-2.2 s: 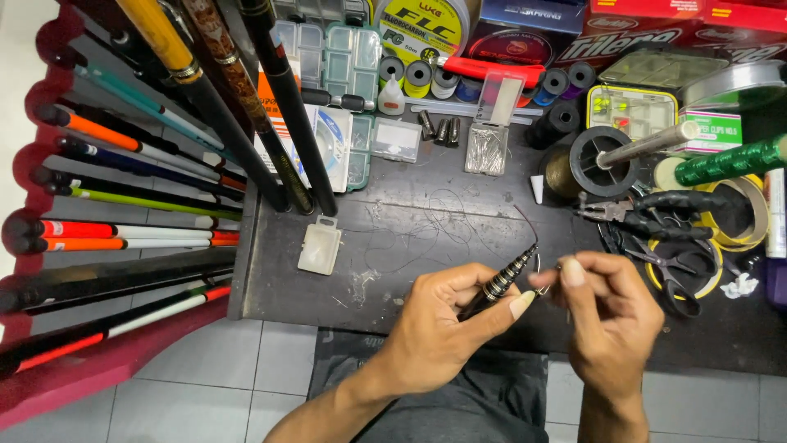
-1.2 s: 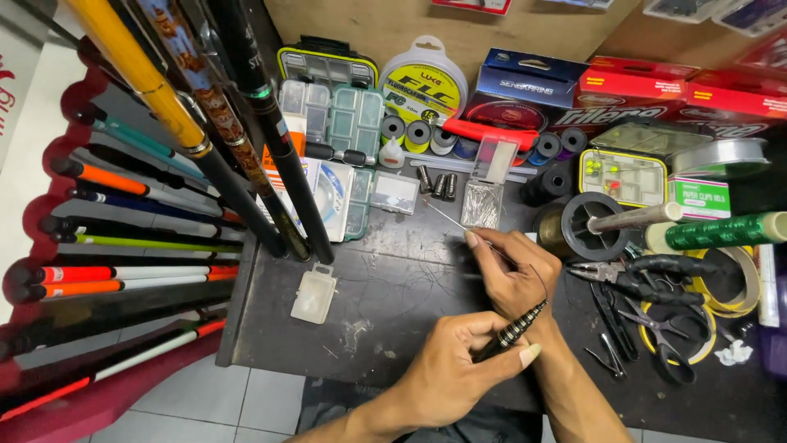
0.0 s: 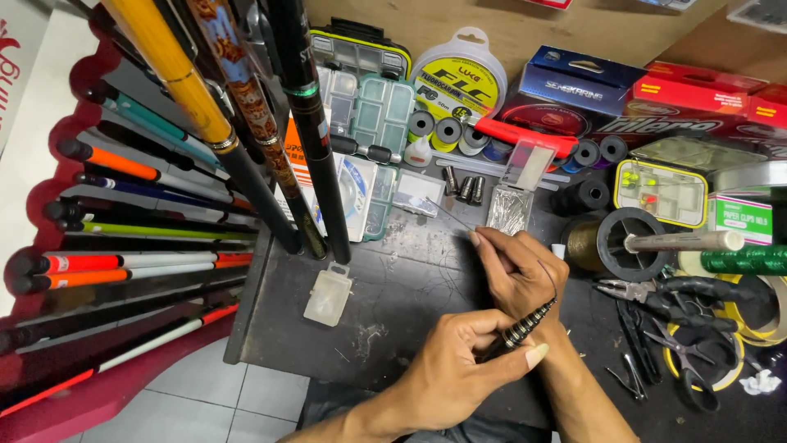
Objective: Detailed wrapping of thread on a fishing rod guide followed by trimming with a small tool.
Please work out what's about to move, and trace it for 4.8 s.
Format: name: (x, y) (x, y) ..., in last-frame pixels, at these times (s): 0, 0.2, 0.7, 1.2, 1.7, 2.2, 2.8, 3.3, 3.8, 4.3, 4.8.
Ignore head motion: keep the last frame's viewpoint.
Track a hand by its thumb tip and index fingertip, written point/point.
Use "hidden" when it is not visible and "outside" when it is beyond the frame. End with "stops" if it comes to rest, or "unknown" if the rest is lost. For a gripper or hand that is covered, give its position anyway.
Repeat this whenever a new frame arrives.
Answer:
black telescopic fishing rod: (502, 342) (493, 339) (475, 330) (475, 342) (473, 356) stops
long thin metal needle tool: (467, 226) (466, 228) (468, 229) (550, 278) (604, 358) (598, 361) (600, 400) (569, 409) (557, 401) (558, 400) (570, 408)
left hand: (541, 350)/(528, 359) (534, 347)/(512, 358) (510, 337)/(504, 343) (514, 353)/(504, 355) (512, 369)/(506, 365) (516, 382)/(494, 340) (440, 324)/(478, 320) (412, 306)/(471, 320) (411, 306)/(471, 320) (411, 307)/(471, 319) (437, 326)/(471, 321)
right hand: (477, 236)/(479, 231) (476, 235)/(477, 231) (479, 235)/(479, 232) (569, 294)/(572, 289) (626, 381)/(627, 375) (621, 381)/(615, 377) (626, 437)/(620, 410) (592, 433)/(585, 417) (579, 420)/(577, 412) (584, 421)/(578, 412) (595, 426)/(586, 420)

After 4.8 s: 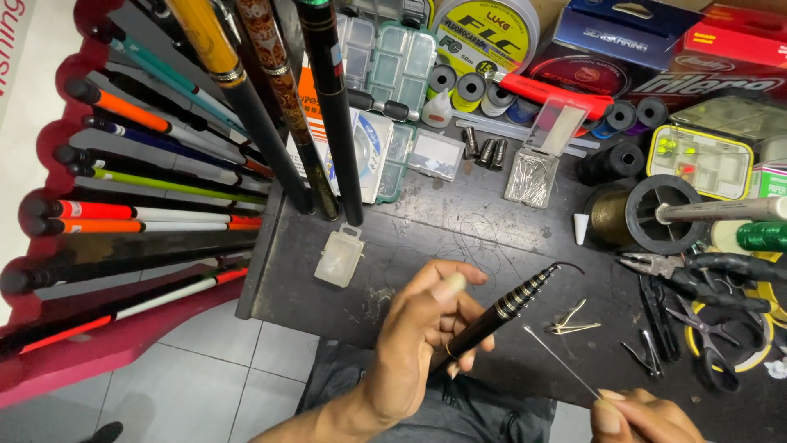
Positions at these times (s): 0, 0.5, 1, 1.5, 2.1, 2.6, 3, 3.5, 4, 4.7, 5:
black telescopic fishing rod: (484, 325) (488, 322) (483, 321) (478, 307) (512, 298) (538, 300) (550, 306) (549, 307) (548, 310) (546, 315) (542, 321)
long thin metal needle tool: (582, 381) (618, 333) (527, 239) (485, 190) (554, 231) (645, 362) (628, 374) (633, 374) (630, 370) (664, 321) (645, 310)
left hand: (451, 287)/(486, 286) (506, 343)/(484, 296) (504, 343)/(483, 332) (503, 321)/(482, 316) (527, 303)/(507, 293) (549, 303)/(531, 301) (561, 306)/(543, 304) (560, 311)/(543, 304) (562, 309)/(544, 305) (567, 344)/(535, 327) (551, 331)/(536, 340)
right hand: (607, 400)/(598, 394) (638, 352)/(634, 354) (514, 226)/(518, 226) (498, 196)/(500, 199) (571, 241)/(573, 245) (654, 391)/(657, 389) (638, 395)/(638, 386) (642, 395)/(636, 388) (633, 396)/(635, 387) (654, 334)/(632, 339) (628, 334)/(619, 339)

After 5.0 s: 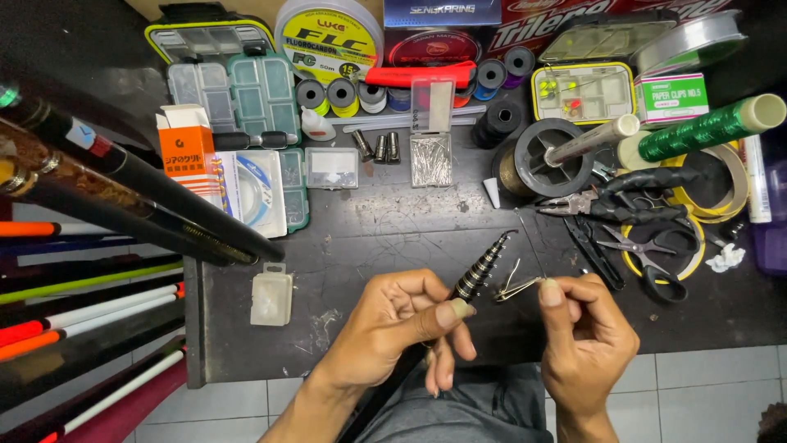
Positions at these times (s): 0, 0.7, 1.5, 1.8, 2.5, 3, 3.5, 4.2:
black telescopic fishing rod: (451, 304) (451, 321) (463, 347) (458, 351) (438, 313) (454, 314) (454, 313) (460, 323)
long thin metal needle tool: (539, 263) (524, 258) (337, 207) (330, 206) (335, 221) stops
silver nail clipper: (515, 287) (515, 287) (515, 287) (515, 287) (515, 287) (522, 282) (509, 326) (558, 325)
left hand: (458, 312)/(452, 323) (449, 311)/(471, 341) (485, 381)/(482, 350) (482, 386)/(480, 349) (470, 335)/(459, 312) (486, 333)/(479, 316) (484, 333)/(479, 316) (486, 355)/(484, 349)
right hand: (549, 285)/(544, 292) (522, 285)/(520, 286) (342, 219)/(354, 229) (336, 217)/(351, 224) (540, 244)/(539, 269) (500, 282)/(529, 274) (500, 341)/(513, 318) (552, 344)/(553, 344)

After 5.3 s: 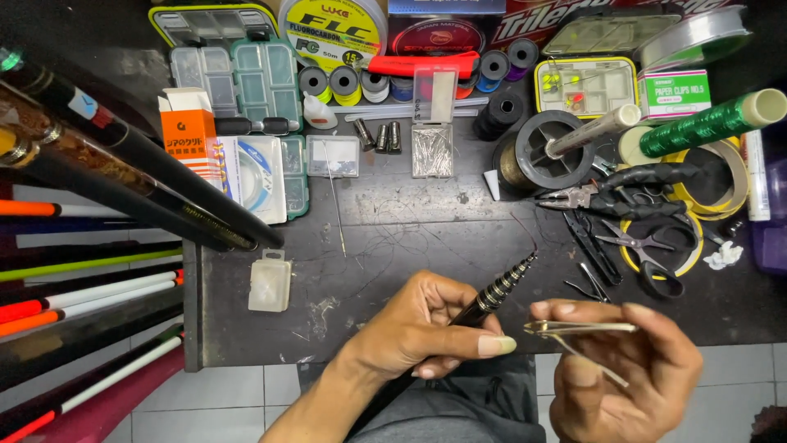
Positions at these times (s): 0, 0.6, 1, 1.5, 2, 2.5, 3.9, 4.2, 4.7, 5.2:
black telescopic fishing rod: (470, 316) (470, 315) (470, 319) (469, 320) (470, 323) (475, 330) (485, 328) stops
silver nail clipper: (575, 332) (537, 342) (549, 345) (585, 347) (608, 371) (610, 362) stops
left hand: (499, 347)/(495, 343) (500, 336)/(470, 296) (503, 352)/(465, 290) (504, 356)/(472, 300) (505, 360)/(474, 308) (508, 355)/(475, 340) (510, 343)/(499, 341) (502, 322)/(503, 343) (516, 332)/(498, 346) (511, 328)/(501, 344)
right hand: (586, 363)/(636, 315) (493, 347)/(501, 304) (503, 334)/(504, 327) (547, 344)/(536, 319) (556, 347)/(543, 346) (557, 332)/(546, 336) stops

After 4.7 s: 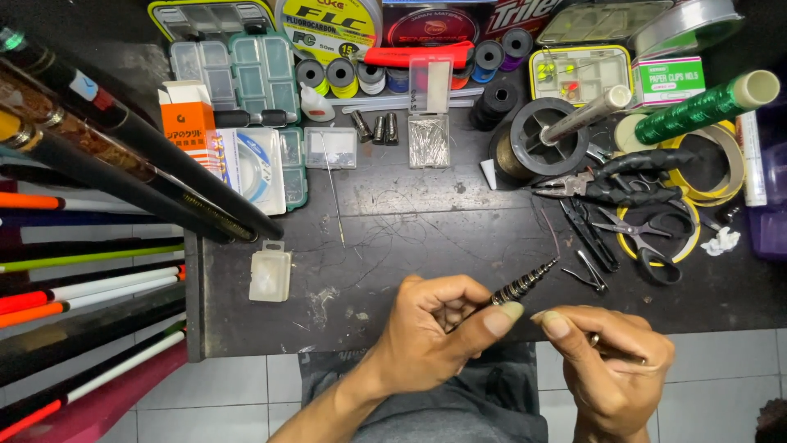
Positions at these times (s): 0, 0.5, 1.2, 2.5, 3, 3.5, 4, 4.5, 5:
silver nail clipper: (606, 346) (606, 346) (605, 345) (603, 344) (602, 345) (601, 345) (628, 333) (611, 317) (559, 309)
left hand: (510, 313)/(494, 329) (505, 308)/(496, 325) (502, 308)/(492, 329) (509, 314)/(499, 329) (510, 316)/(496, 330) (518, 326)/(498, 329) (511, 313)/(499, 301) (516, 313)/(500, 295) (517, 335)/(502, 285)
right hand: (549, 317)/(544, 319) (548, 316)/(542, 315) (549, 317)/(542, 318) (547, 319)/(542, 320) (549, 320)/(540, 323) (557, 330)/(541, 322) (616, 309)/(590, 276) (599, 311)/(610, 317) (565, 319)/(564, 312)

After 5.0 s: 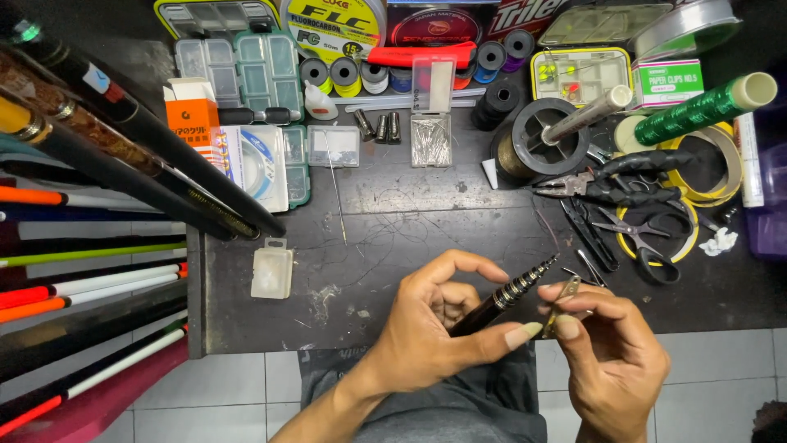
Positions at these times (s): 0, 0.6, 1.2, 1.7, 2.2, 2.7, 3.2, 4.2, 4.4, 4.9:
silver nail clipper: (559, 306) (576, 326) (553, 347) (554, 350) (553, 350) (577, 348) (570, 347) (549, 352) stops
left hand: (519, 331)/(504, 282) (513, 336)/(508, 334) (511, 348)/(506, 342) (511, 351)/(504, 346) (509, 350)/(504, 343) (518, 352)/(514, 348) (519, 364)/(521, 356) (513, 367)/(518, 360) (510, 367)/(519, 360) (510, 363)/(526, 354)
right hand: (565, 316)/(565, 309) (578, 354)/(635, 308) (542, 383)/(609, 369) (541, 387)/(610, 373) (545, 385)/(607, 372) (566, 387)/(632, 363) (559, 382)/(621, 356) (536, 385)/(600, 372) (536, 386)/(597, 373) (534, 384)/(591, 373)

